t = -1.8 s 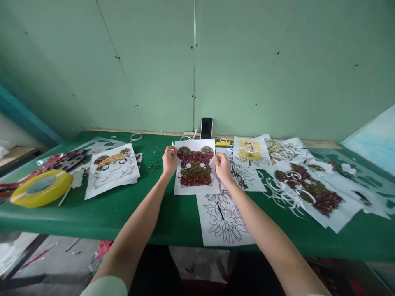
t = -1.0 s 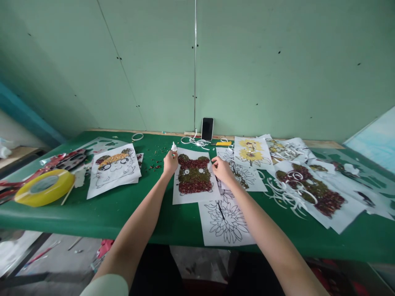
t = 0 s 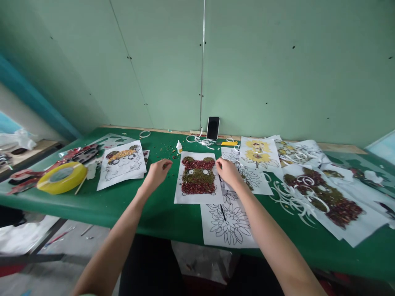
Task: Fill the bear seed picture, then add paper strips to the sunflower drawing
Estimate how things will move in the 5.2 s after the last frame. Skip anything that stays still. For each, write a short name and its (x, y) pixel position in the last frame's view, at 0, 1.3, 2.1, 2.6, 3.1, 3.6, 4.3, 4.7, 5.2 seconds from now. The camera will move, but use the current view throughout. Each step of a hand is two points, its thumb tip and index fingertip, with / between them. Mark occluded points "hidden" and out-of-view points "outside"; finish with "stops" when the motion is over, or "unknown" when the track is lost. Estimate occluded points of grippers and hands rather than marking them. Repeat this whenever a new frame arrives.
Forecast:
left hand: (170, 166)/(172, 165) (163, 162)/(164, 160) (165, 167)/(164, 157) (165, 167)/(165, 158) (165, 168)/(165, 158) (164, 168)/(165, 159) (160, 166)/(161, 159) (156, 166)/(158, 166) (166, 170)/(165, 171)
right hand: (218, 165)/(216, 167) (212, 165)/(211, 166) (200, 180)/(203, 164) (197, 180)/(202, 163) (202, 172)/(205, 162) (202, 171)/(204, 163) (201, 174)/(205, 163) (205, 167)/(207, 162) (208, 164)/(207, 164)

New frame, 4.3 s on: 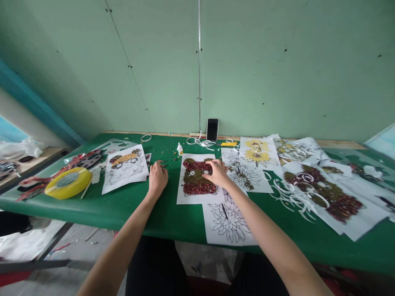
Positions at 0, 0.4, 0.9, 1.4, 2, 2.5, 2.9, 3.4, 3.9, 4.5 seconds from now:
left hand: (162, 169)/(163, 162) (158, 169)/(160, 169) (168, 172)/(167, 174) (170, 172)/(170, 175) (200, 174)/(201, 175) (183, 165)/(186, 167) (179, 166)/(183, 169) (177, 166)/(181, 169) (174, 166)/(178, 169) (173, 167)/(177, 169)
right hand: (202, 175)/(206, 164) (206, 168)/(207, 163) (208, 165)/(207, 165) (210, 163)/(209, 166) (210, 163)/(209, 166) (200, 172)/(207, 165) (200, 175)/(207, 164) (201, 174)/(209, 162) (206, 165)/(212, 159) (208, 177)/(215, 158)

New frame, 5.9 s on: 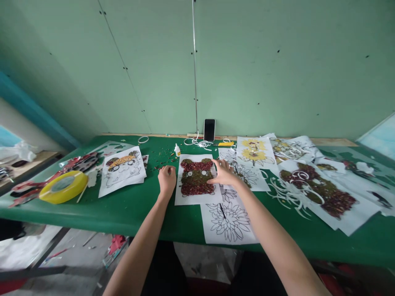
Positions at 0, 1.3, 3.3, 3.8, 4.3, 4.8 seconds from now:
left hand: (171, 169)/(176, 171) (171, 169)/(175, 171) (171, 169)/(175, 172) (171, 169)/(176, 171) (171, 158)/(175, 160) (177, 150)/(170, 143)
right hand: (206, 182)/(210, 160) (206, 174)/(215, 157) unknown

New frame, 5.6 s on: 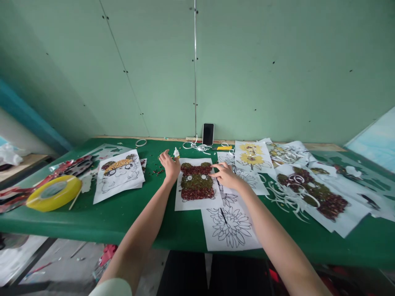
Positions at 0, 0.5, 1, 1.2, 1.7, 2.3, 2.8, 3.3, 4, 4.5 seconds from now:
left hand: (174, 159)/(170, 151) (174, 160)/(171, 152) (175, 160)/(171, 151) (175, 160)/(171, 151) (174, 160)/(170, 151) (174, 160)/(170, 151) (174, 160)/(170, 151) (173, 159)/(171, 151) (158, 166)/(156, 165) (161, 167)/(160, 167)
right hand: (219, 176)/(208, 178) (220, 178)/(210, 181) (222, 180)/(213, 184) (222, 179)/(213, 184) (220, 179)/(214, 184) (220, 180)/(214, 186) (220, 181)/(211, 185) (220, 181)/(212, 185) (214, 175)/(208, 173) (214, 175)/(208, 174)

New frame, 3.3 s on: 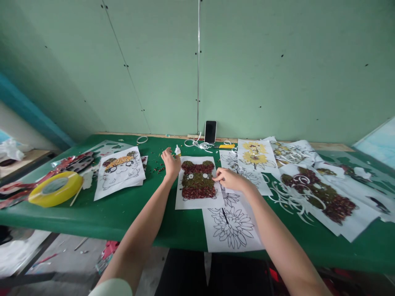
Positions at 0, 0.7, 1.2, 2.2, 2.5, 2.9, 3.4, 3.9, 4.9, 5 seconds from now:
left hand: (174, 156)/(172, 148) (159, 163)/(157, 163) (162, 164)/(161, 164) (155, 161)/(156, 163) (153, 166)/(151, 167) (156, 169)/(155, 168) (156, 160)/(157, 160) (163, 157)/(166, 155) (167, 156)/(170, 156) (167, 156)/(170, 157)
right hand: (221, 180)/(213, 184) (216, 174)/(209, 171) (216, 174)/(210, 172) (216, 174)/(210, 173) (218, 171)/(211, 170) (236, 158)/(232, 157) (227, 171)/(229, 171) (229, 169)/(229, 168) (232, 174)/(230, 175) (232, 174)/(229, 173)

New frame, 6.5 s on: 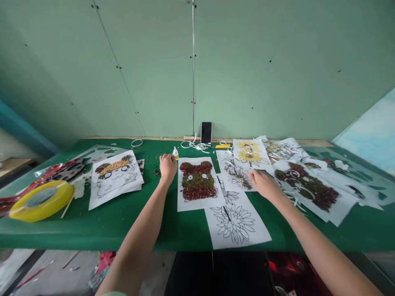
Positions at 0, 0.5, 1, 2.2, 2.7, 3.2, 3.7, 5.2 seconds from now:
right hand: (247, 176)/(250, 179) (243, 182)/(245, 181) (243, 183)/(243, 185) (204, 160)/(205, 163) (210, 160)/(205, 161) (204, 169)/(202, 163) (205, 168)/(201, 163) (204, 168)/(204, 160)

